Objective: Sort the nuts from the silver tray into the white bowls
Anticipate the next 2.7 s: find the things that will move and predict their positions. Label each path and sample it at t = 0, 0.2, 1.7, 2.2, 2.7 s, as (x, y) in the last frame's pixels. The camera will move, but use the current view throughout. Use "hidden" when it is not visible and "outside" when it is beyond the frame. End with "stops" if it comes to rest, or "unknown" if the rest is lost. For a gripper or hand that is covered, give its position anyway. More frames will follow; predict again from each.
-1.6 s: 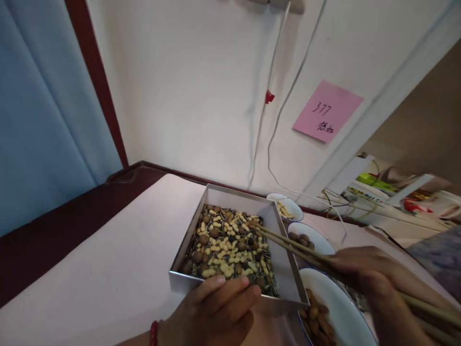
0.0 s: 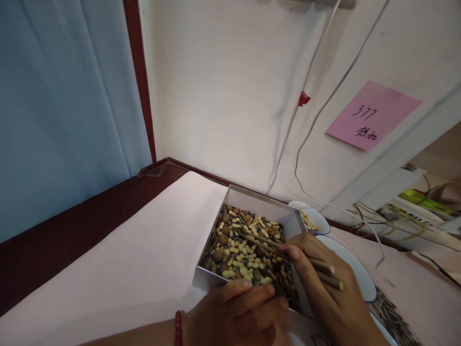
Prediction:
pair of wooden chopsticks: (290, 256) (287, 255) hidden hidden (395, 305)

